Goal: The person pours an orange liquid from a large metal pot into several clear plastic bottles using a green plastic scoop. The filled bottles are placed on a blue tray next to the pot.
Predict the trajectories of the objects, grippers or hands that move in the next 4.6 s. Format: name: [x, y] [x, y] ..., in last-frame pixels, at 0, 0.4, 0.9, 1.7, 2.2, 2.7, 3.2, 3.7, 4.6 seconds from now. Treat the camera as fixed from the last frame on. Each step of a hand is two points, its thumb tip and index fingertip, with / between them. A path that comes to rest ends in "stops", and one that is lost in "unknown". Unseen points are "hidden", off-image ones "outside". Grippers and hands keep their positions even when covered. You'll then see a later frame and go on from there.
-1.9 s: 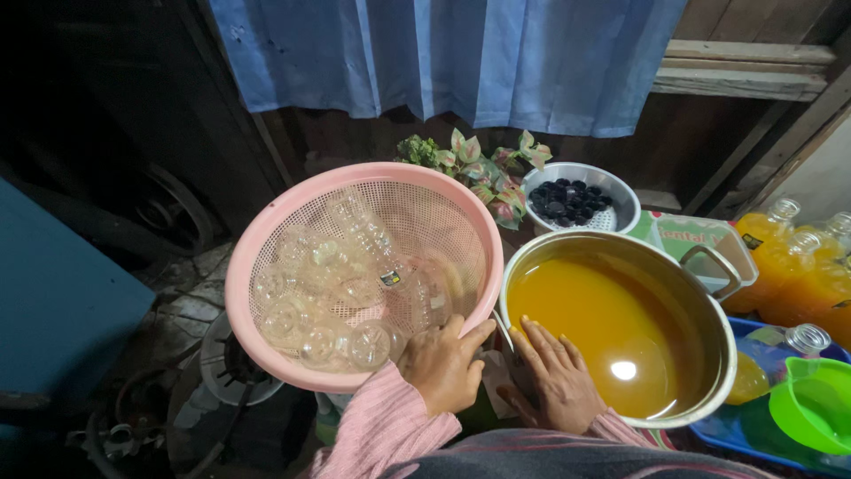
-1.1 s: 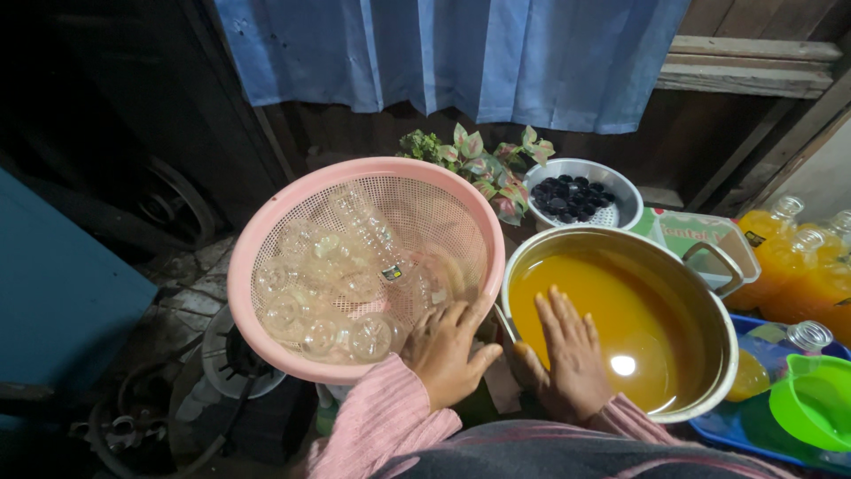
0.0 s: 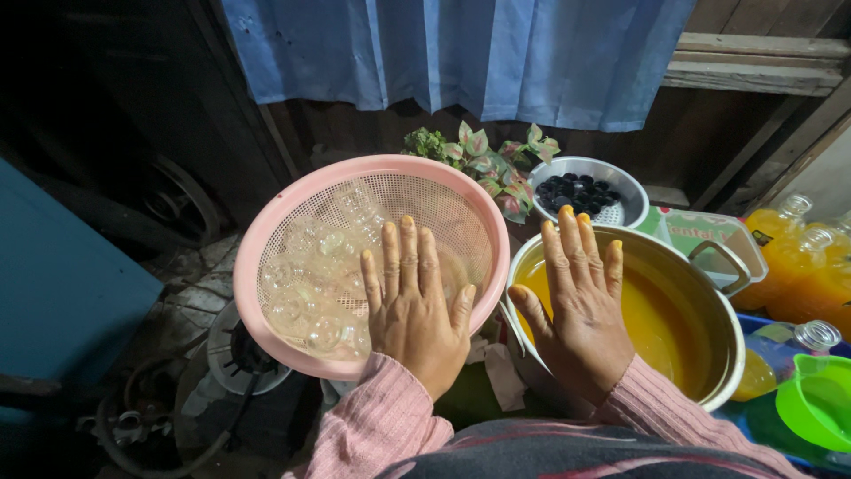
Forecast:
clear plastic bottle: hidden hidden hidden [359, 255] [387, 170] [572, 216] [642, 261] [666, 269] [656, 302]
left hand: [467, 288]/[419, 228] [447, 273]/[405, 221] [366, 262]/[343, 221] [374, 250]/[346, 219] [372, 167]/[330, 154] [527, 273]/[518, 256] [652, 284]/[627, 247] [712, 301]/[665, 225] [696, 336]/[652, 267]
right hand: [516, 293]/[552, 224] [510, 290]/[541, 224] [494, 290]/[495, 268] [492, 307]/[494, 289] [504, 283]/[507, 265] [584, 247]/[575, 222] [651, 291]/[654, 252] [716, 329]/[720, 289] [790, 398]/[778, 371]

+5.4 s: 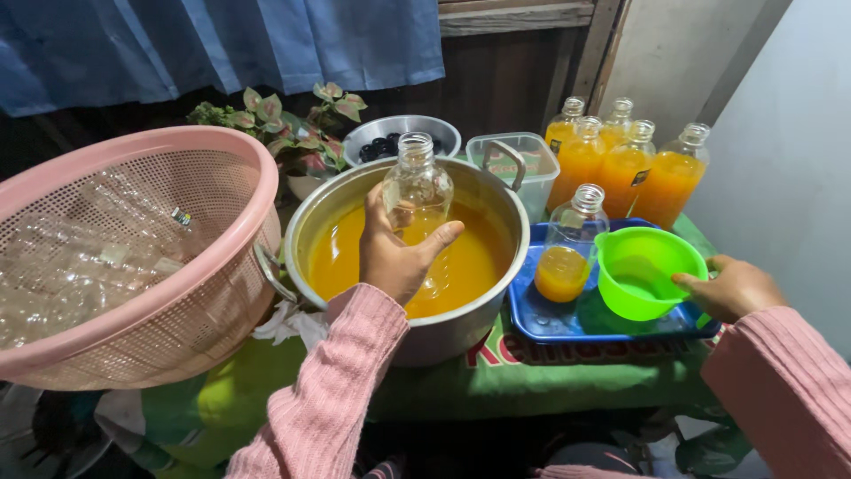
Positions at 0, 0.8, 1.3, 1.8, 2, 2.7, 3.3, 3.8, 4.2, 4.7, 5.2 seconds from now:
clear plastic bottle: [420, 213] [367, 200] [360, 197] [364, 189] [363, 188] [357, 182] [364, 164] [407, 164] stops
green plastic scoop: [648, 274] [636, 122] [446, 183] [455, 211] [456, 217] [447, 227] [481, 147] [527, 52] [525, 61] stops
left hand: [458, 227]/[395, 177] [413, 202]/[339, 176] [398, 210]/[327, 184] [404, 206]/[331, 175] [405, 202]/[328, 174] [398, 205]/[342, 194] [401, 195]/[335, 171] [433, 214]/[384, 178] [433, 212]/[384, 174] [436, 218]/[393, 183] [436, 217]/[392, 182]
right hand: [678, 277]/[710, 267] [711, 88]/[684, 84] [468, 208]/[464, 170] [467, 228]/[459, 201] [468, 230]/[459, 204] [471, 188]/[463, 178] [535, 99]/[531, 89] [587, 12]/[577, 9] [582, 11]/[572, 8] [577, 1]/outside outside

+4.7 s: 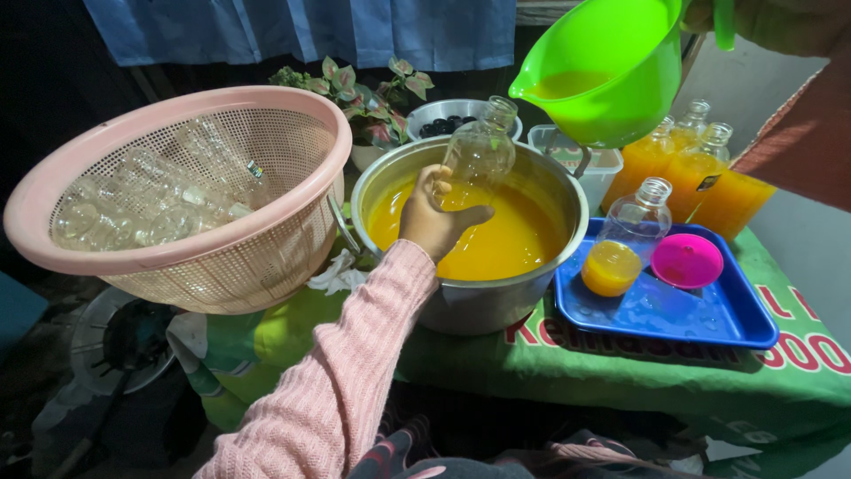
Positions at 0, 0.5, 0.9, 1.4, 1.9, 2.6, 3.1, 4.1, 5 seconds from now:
right hand: [661, 18]/[653, 17] [659, 16]/[650, 14] [657, 13]/[649, 12] [657, 7]/[650, 7] [657, 2]/[648, 4] [650, 2]/[645, 5] outside outside [655, 7]/[637, 1]

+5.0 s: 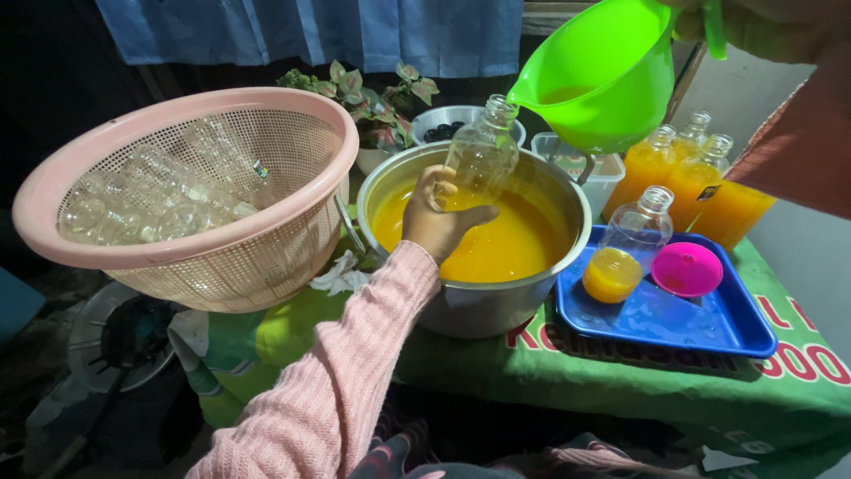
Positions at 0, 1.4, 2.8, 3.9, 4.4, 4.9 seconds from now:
clear plastic bottle: [477, 160] [477, 185] [484, 147] [495, 153] stops
green plastic scoop: [597, 79] [594, 90] [620, 60] [619, 54] [627, 58] [632, 61]
left hand: [494, 214]/[456, 179] [497, 228]/[458, 194] [496, 189]/[478, 142] [509, 198]/[482, 149] stops
right hand: [654, 22]/[637, 16] [654, 14]/[634, 15] outside outside outside outside

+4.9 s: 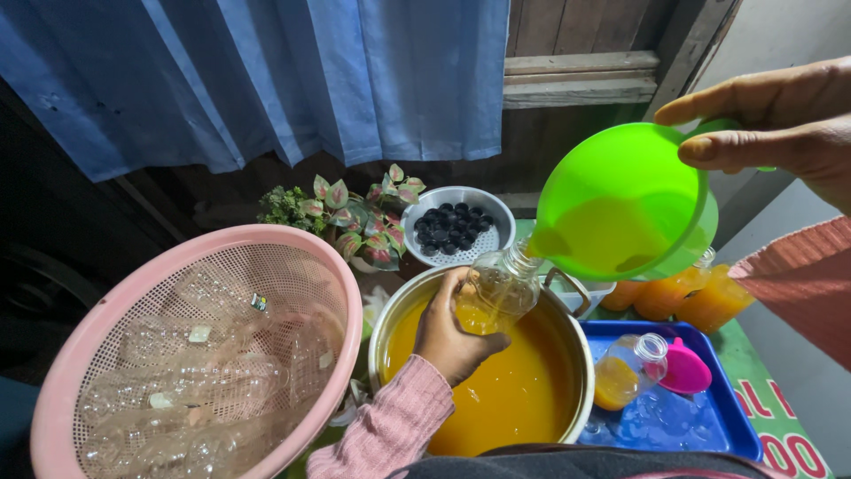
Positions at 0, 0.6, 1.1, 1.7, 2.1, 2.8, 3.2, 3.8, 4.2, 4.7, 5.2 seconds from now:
clear plastic bottle: [497, 290] [500, 291] [491, 274] [534, 269] [543, 282] [548, 290] [565, 309] [642, 294] [656, 301] [574, 319] [562, 324]
green plastic scoop: [624, 202] [626, 204] [612, 180] [538, 219] [502, 238] [507, 231] [520, 228] [512, 245] [485, 231] [459, 256] [456, 249]
left hand: [509, 339]/[483, 279] [510, 340]/[486, 280] [515, 329]/[490, 252] [553, 328]/[529, 243] [561, 335]/[542, 253] [569, 351]/[549, 262] [526, 281]/[520, 243] [492, 266]/[480, 252] [439, 225]/[460, 217] [386, 237]/[434, 224] [393, 220]/[437, 213]
right hand: [686, 154]/[670, 119] [690, 155]/[672, 121] [734, 136]/[703, 131] [595, 262]/[591, 227] [569, 285]/[569, 252] [546, 319]/[538, 264] [567, 340]/[551, 281] [632, 319]/[626, 269] [639, 317]/[645, 272] [557, 337]/[570, 286] [541, 343]/[563, 290]

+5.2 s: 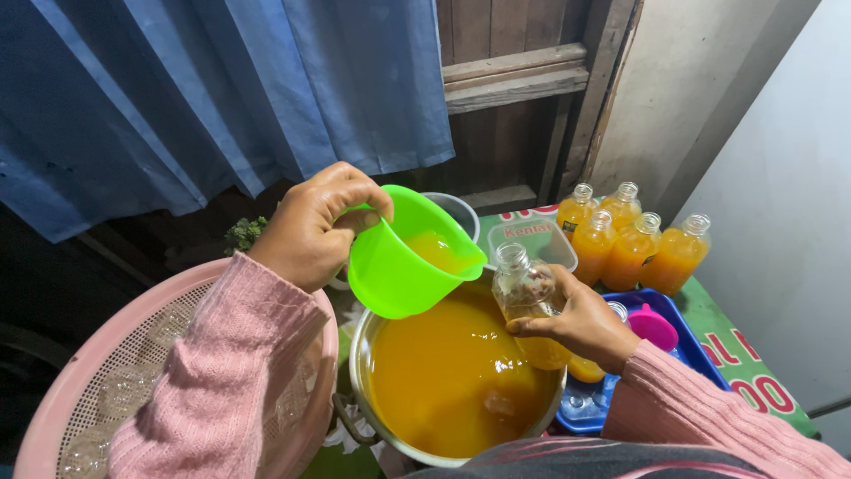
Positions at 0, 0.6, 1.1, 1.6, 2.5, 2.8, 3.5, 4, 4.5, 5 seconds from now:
clear plastic bottle: [531, 307] [522, 301] [517, 298] stops
green plastic scoop: [411, 251] [410, 233] [411, 228] [417, 221] stops
left hand: [346, 233]/[386, 220] [356, 214]/[393, 204] [383, 212]/[403, 200] [389, 201]/[412, 190] [381, 194]/[415, 186] [373, 190]/[415, 185] [391, 188]/[418, 183] [402, 183]/[412, 148] [406, 176]/[420, 150] [400, 171]/[409, 143]
right hand: [513, 329]/[528, 275] [507, 329]/[518, 266] [502, 326]/[513, 260] [501, 322]/[511, 258] stops

